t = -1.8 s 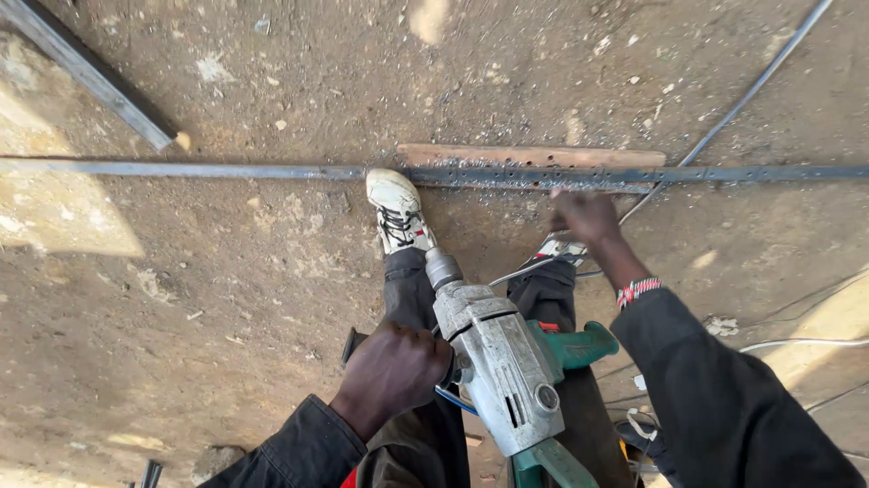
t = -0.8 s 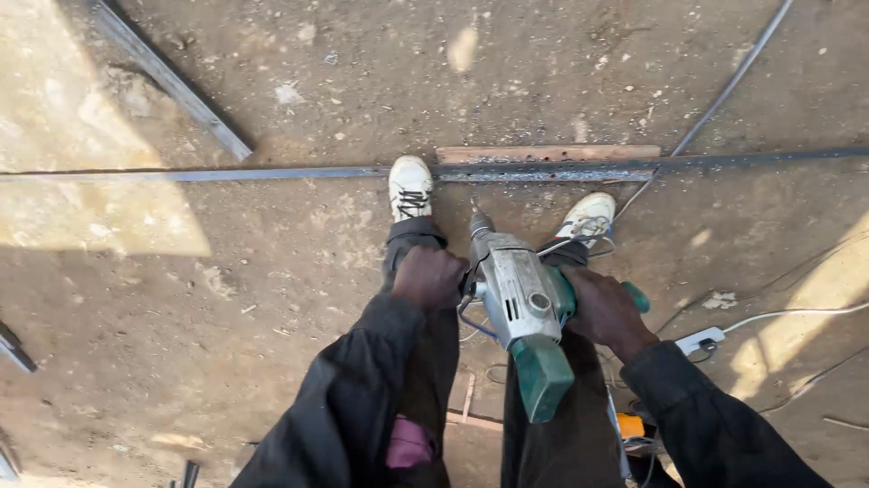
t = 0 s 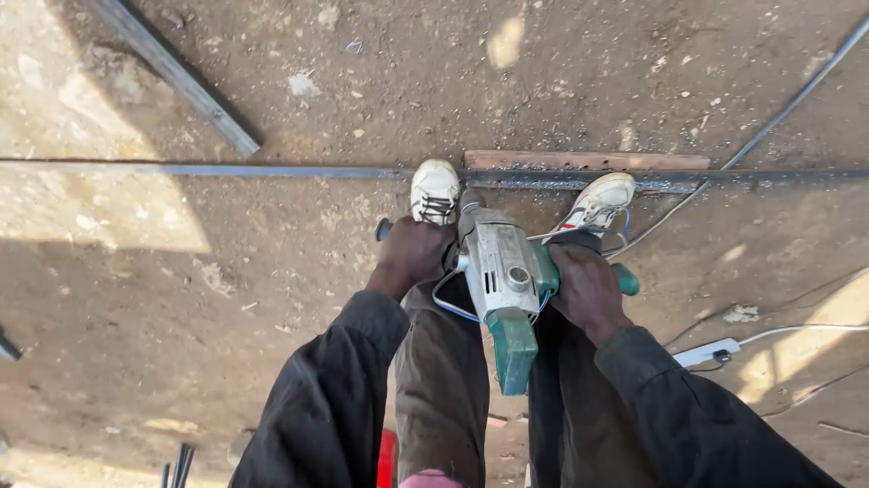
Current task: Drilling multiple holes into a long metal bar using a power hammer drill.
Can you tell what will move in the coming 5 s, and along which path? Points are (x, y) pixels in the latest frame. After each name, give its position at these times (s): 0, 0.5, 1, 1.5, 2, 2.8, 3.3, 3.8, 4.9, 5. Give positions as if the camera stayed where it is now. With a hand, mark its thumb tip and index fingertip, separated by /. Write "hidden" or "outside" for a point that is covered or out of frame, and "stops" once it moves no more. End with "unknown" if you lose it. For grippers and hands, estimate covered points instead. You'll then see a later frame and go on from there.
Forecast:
left hand: (432, 249)/(442, 246) (438, 246)/(445, 245) (445, 256)/(435, 258) (447, 294)/(426, 276) (446, 284)/(433, 262) (445, 284)/(436, 263) (451, 273)/(433, 259) (446, 290)/(432, 263) (441, 277)/(433, 260) (443, 277)/(435, 260)
right hand: (557, 286)/(545, 245) (562, 286)/(552, 239) (558, 286)/(554, 250) (550, 277)/(558, 254) (549, 268)/(553, 244) (553, 268)/(555, 241) (550, 272)/(552, 243) (551, 270)/(554, 242) (548, 277)/(552, 243) (550, 277)/(554, 244)

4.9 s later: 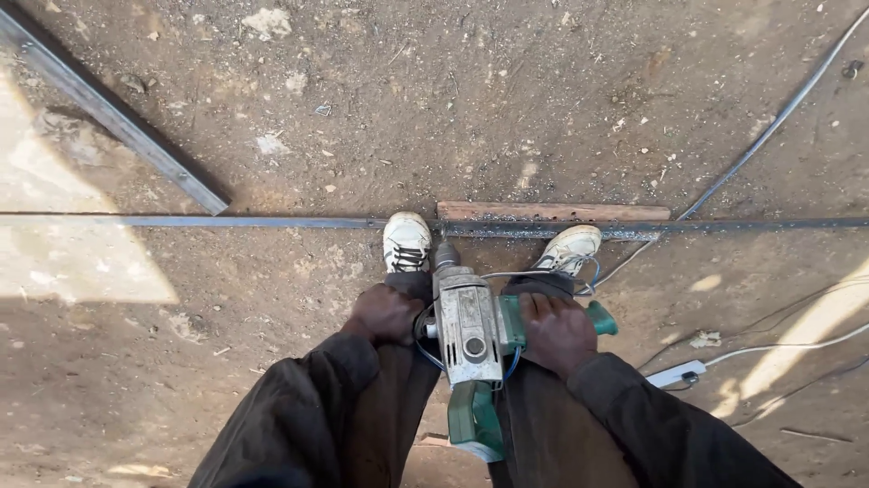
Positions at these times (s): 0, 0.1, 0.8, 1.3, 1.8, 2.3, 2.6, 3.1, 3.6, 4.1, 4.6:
silver and green power drill: (470, 329) (467, 325) (476, 322) (469, 325) (467, 322) (479, 320) (474, 323) (471, 319) (485, 334) stops
left hand: (413, 330)/(405, 313) (415, 331)/(407, 313) (417, 328)/(409, 311) (417, 335)/(410, 311) (418, 333)/(411, 312) (425, 330)/(410, 312) (419, 341)/(410, 316) (421, 338)/(417, 315) stops
right hand: (518, 327)/(521, 294) (519, 327)/(522, 295) (522, 324)/(523, 290) (524, 325)/(524, 290) (524, 320)/(525, 291) (521, 325)/(524, 290) (520, 321)/(523, 291) (531, 325)/(528, 297) (540, 344)/(535, 306) (539, 340)/(536, 301) (534, 333)/(536, 296)

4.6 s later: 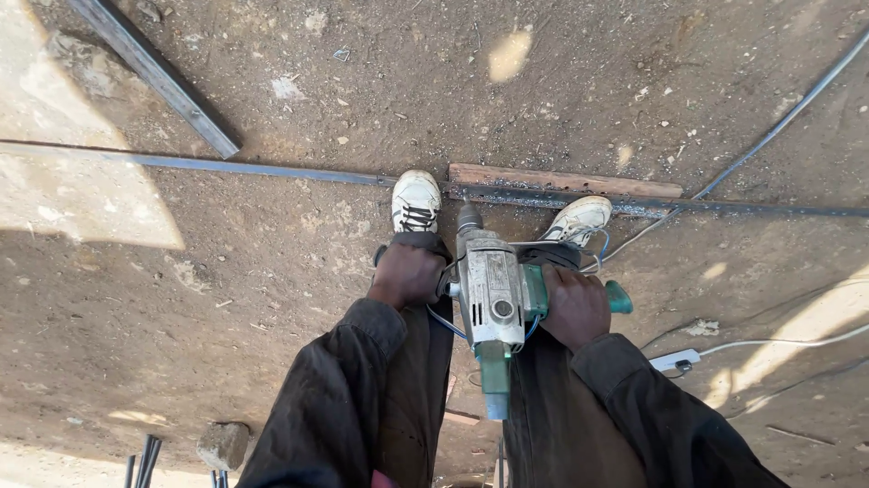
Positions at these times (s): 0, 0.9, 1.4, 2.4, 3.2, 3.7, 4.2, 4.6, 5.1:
left hand: (437, 287)/(427, 277) (436, 308)/(429, 277) (436, 287)/(429, 273) (433, 291)/(429, 275) (436, 291)/(429, 273) (432, 300)/(427, 272) (436, 290)/(432, 270) stops

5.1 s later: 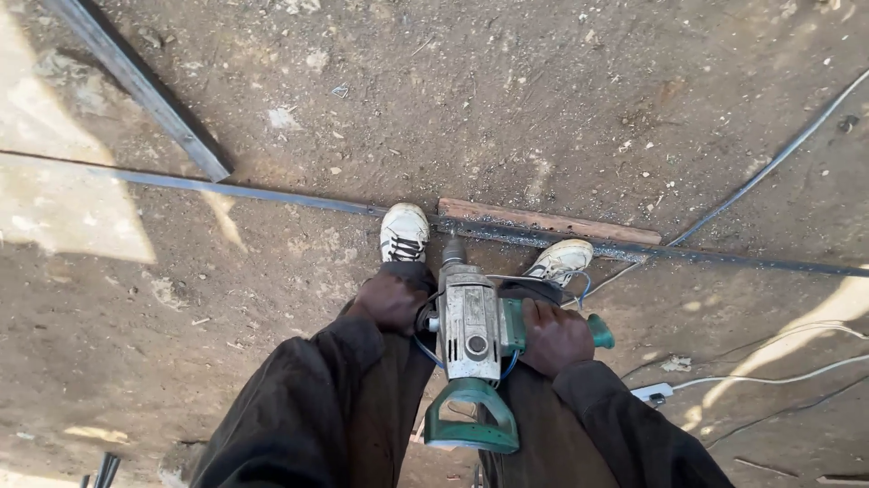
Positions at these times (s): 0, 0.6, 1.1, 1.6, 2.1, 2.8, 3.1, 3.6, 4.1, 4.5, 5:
silver and green power drill: (471, 328) (468, 327) (471, 326) (475, 322) (475, 331) (496, 342) (508, 337) (512, 335) (510, 338) (500, 335) (499, 333)
left hand: (419, 319)/(415, 304) (418, 322)/(415, 303) (418, 325)/(416, 304) (415, 328)/(416, 303) (430, 323)/(415, 319) (431, 332)/(428, 323) (446, 323)/(443, 317) (452, 315)/(450, 315) (453, 339)/(445, 316) (450, 333)/(442, 309) (447, 334)/(442, 307)
right hand: (523, 336)/(528, 299) (522, 336)/(528, 299) (519, 339)/(529, 300) (523, 335)/(530, 299) (529, 328)/(533, 308) (536, 356)/(543, 318) (546, 352)/(555, 316) (546, 344)/(556, 310) (559, 336)/(564, 315) stops

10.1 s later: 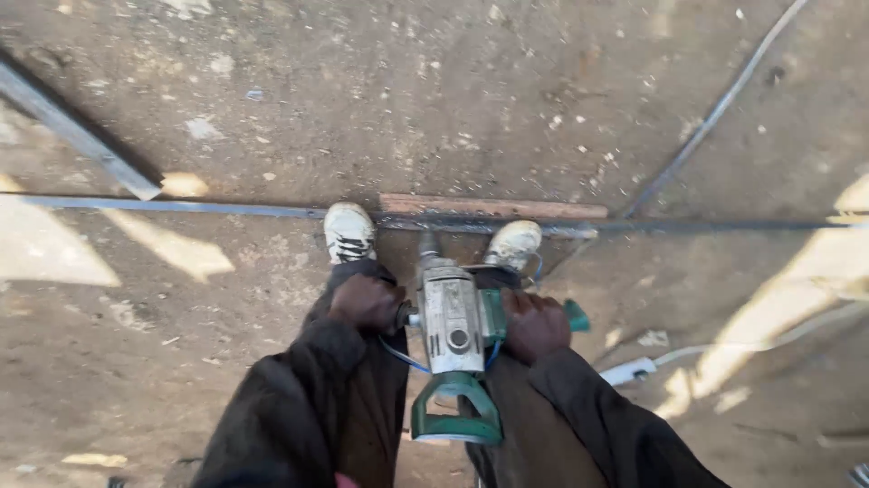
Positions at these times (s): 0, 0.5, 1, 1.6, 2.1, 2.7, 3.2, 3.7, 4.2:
silver and green power drill: (452, 321) (460, 323) (472, 321) (464, 325) (470, 322) (462, 327) (469, 324) (460, 323) (466, 327)
right hand: (511, 312)/(513, 292) (514, 327)/(512, 299) (517, 328)/(521, 298) (512, 324)/(519, 298) (516, 314)/(528, 307) (514, 318)/(523, 298) stops

